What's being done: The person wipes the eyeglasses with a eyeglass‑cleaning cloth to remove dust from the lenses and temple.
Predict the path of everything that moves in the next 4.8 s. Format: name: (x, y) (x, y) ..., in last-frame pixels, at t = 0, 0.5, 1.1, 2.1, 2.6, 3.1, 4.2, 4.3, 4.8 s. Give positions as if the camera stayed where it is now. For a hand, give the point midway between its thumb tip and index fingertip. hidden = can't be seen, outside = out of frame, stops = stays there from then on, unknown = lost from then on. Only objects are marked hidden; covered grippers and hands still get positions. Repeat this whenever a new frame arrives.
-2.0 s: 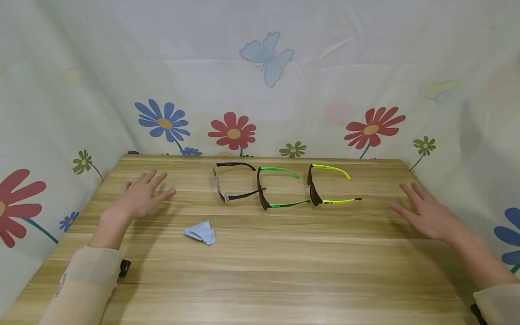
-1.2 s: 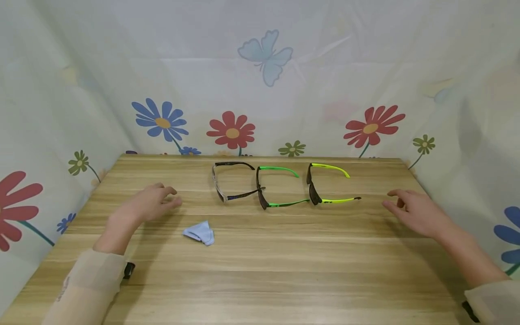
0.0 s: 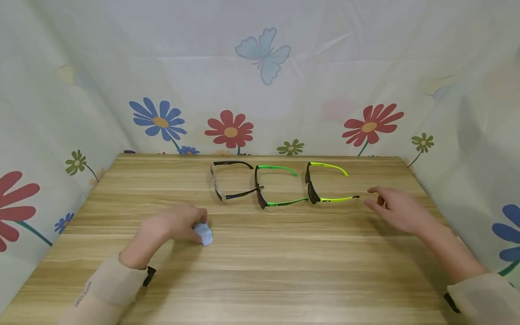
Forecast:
light blue cleaning cloth: (203, 234) (204, 230) (216, 225) (236, 220) (245, 214) (257, 208) (273, 193) (273, 193) (282, 195)
sunglasses with neon yellow temples: (310, 182) (310, 182) (310, 182) (309, 182) (307, 176) (301, 169) (276, 182) stops
left hand: (210, 231) (210, 228) (222, 223) (239, 220) (247, 215) (261, 209) (275, 194) (276, 194) (283, 195)
right hand: (366, 197) (352, 200) (332, 200) (329, 201) (327, 194) (326, 191) (306, 198) (306, 199) (302, 197)

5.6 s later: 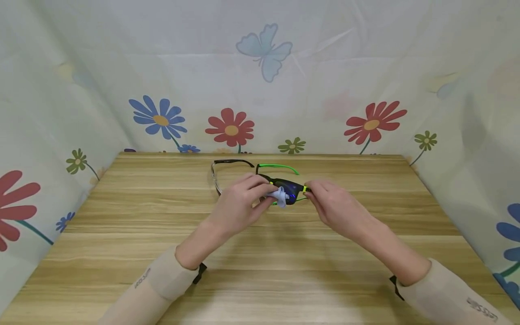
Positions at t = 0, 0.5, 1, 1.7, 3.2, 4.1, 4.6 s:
light blue cleaning cloth: (278, 196) (277, 190) (287, 199) (275, 193) (277, 192) (262, 183) (250, 180)
left hand: (280, 195) (279, 190) (289, 198) (276, 193) (279, 192) (263, 183) (254, 178)

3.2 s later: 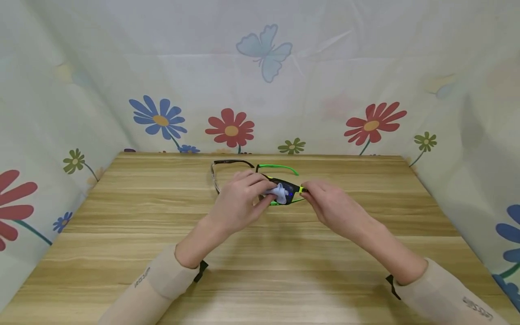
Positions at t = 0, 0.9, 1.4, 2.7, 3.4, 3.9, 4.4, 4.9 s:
light blue cleaning cloth: (278, 192) (263, 183) (250, 180) (261, 183) (257, 183) (264, 184) (260, 184) (251, 179)
left hand: (280, 192) (264, 183) (255, 178) (265, 183) (261, 182) (267, 185) (263, 184) (256, 179)
right hand: (304, 194) (311, 192) stops

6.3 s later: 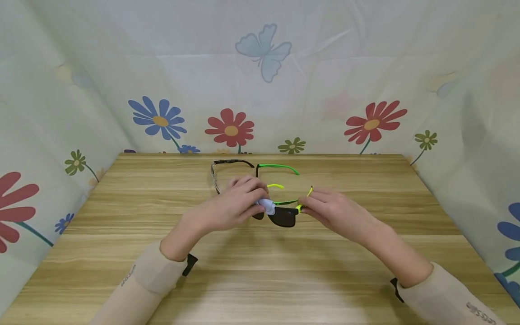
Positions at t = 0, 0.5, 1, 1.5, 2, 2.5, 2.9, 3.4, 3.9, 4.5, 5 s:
light blue cleaning cloth: (266, 206) (267, 207) (267, 201) (271, 203) (274, 202) (275, 201) (278, 201) (278, 200) (280, 200) stops
sunglasses with neon yellow temples: (269, 210) (269, 213) (270, 205) (273, 205) (273, 202) (269, 196) (265, 197) (262, 198) (260, 201) (262, 196) (261, 201)
left hand: (270, 205) (269, 207) (268, 199) (271, 198) (274, 200) (275, 201) (280, 198) (278, 199) (280, 201) (288, 201) (286, 205)
right hand: (304, 209) (302, 208) (307, 189) (303, 197) (304, 196) (298, 197) (296, 198) (295, 200) stops

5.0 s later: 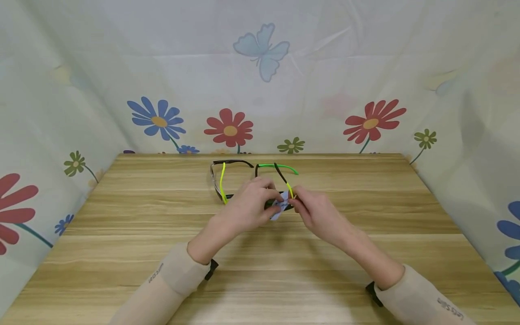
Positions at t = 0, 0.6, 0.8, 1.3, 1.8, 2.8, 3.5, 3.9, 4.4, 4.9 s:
left hand: (285, 205) (278, 203) (282, 200) (289, 200) (280, 197) (287, 198) (286, 195) (286, 196) (291, 195) (284, 191)

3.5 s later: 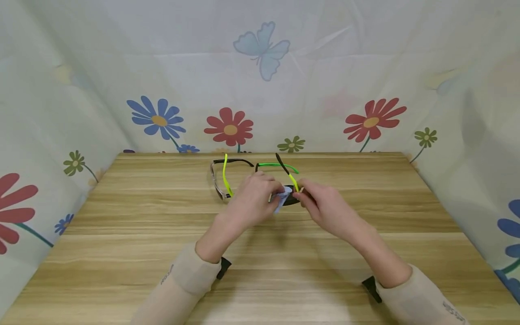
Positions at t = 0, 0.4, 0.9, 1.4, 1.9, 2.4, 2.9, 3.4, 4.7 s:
light blue cleaning cloth: (282, 197) (282, 197) (283, 201) (281, 193) (267, 183) (265, 187) (266, 191) (266, 193) (265, 197)
sunglasses with neon yellow temples: (265, 195) (264, 194) (262, 194) (266, 193) (271, 192) (273, 196) (274, 200) stops
left hand: (286, 195) (287, 195) (292, 194) (285, 190) (270, 182) (264, 188) (267, 193) (268, 194) (269, 198)

